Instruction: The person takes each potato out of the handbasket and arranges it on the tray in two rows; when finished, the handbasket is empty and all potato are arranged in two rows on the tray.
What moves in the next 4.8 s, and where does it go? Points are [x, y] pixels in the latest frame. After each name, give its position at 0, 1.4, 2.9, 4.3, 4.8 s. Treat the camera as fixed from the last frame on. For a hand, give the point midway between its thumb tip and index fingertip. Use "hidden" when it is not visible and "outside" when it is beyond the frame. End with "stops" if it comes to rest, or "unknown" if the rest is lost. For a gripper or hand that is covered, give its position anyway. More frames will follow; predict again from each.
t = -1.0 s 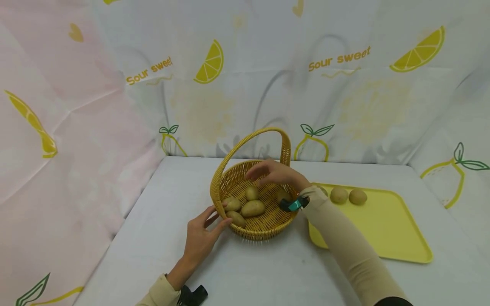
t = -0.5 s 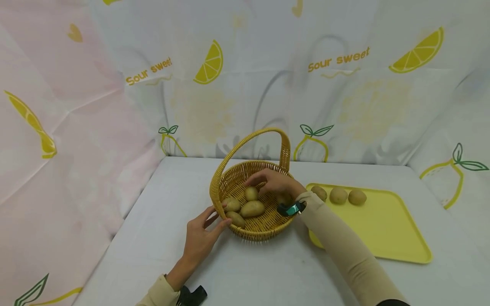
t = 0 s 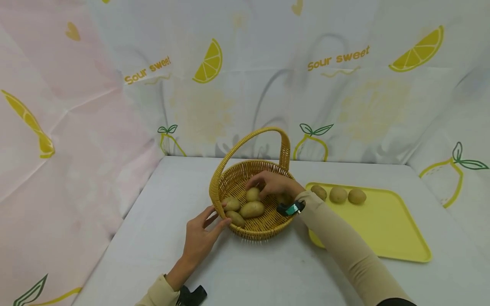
small round potato: [253, 195] [251, 187] [266, 179] [302, 178] [317, 178]
right hand: [248, 195] [246, 189] [260, 179] [295, 179] [310, 180]

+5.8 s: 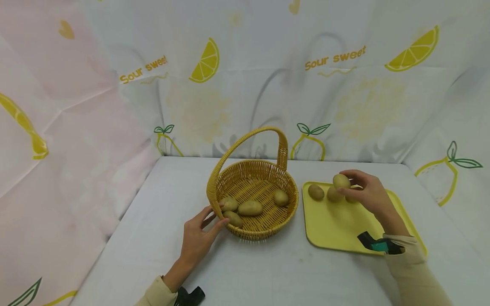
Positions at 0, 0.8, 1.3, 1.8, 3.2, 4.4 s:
small round potato: [341, 182] [362, 183] [371, 186] [375, 190] [373, 197] [372, 197]
right hand: [335, 182] [357, 183] [366, 185] [369, 189] [368, 197] [368, 186]

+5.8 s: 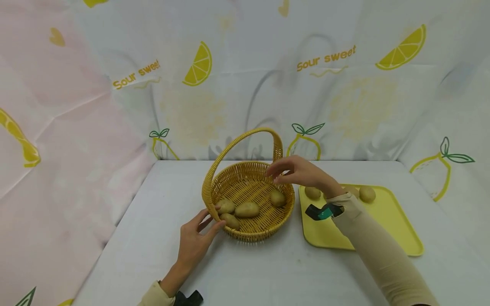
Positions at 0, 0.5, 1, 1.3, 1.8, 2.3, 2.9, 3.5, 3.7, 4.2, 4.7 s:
large oblong potato: [247, 210] [247, 210] [247, 210] [247, 210] [247, 210] [249, 212] [247, 207] [250, 194] [252, 193] [255, 190] [261, 188]
right hand: [266, 177] [250, 185] [241, 193] [240, 200] [243, 211] [243, 215] [240, 208] [243, 195] [245, 195] [247, 192] [254, 189]

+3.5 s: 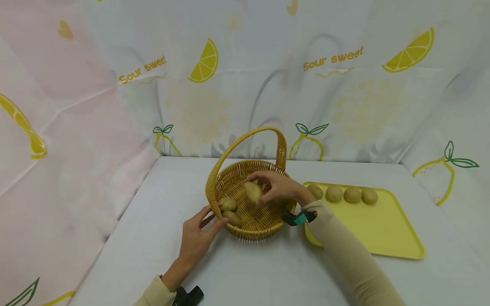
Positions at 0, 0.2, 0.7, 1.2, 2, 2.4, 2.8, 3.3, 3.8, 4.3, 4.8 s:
large oblong potato: [253, 192] [255, 191] [258, 189] [264, 187] [282, 186] [293, 186] [302, 190] [313, 195] [318, 202] [318, 207] [317, 210]
right hand: [246, 194] [248, 193] [250, 190] [257, 188] [275, 186] [286, 188] [296, 192] [307, 196] [312, 202] [312, 206] [313, 209]

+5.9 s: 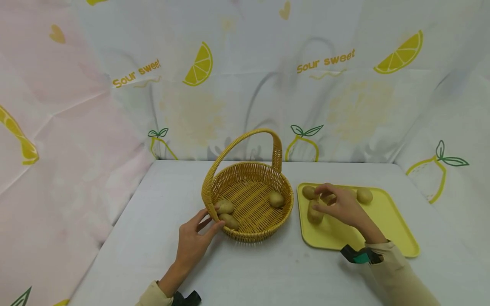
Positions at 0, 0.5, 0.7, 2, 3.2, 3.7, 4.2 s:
small round potato: [276, 200] [276, 200] [276, 200] [271, 205] [259, 216] stops
right hand: [309, 200] [277, 188] [268, 186] [255, 191] [249, 212] stops

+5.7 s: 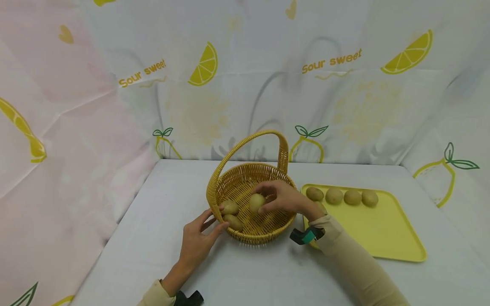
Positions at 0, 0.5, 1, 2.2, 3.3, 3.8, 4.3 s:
small round potato: [257, 203] [261, 196] [267, 197] [293, 193] [318, 192] [328, 197] [333, 202]
right hand: [251, 203] [255, 196] [261, 197] [288, 193] [314, 191] [323, 195] [327, 201]

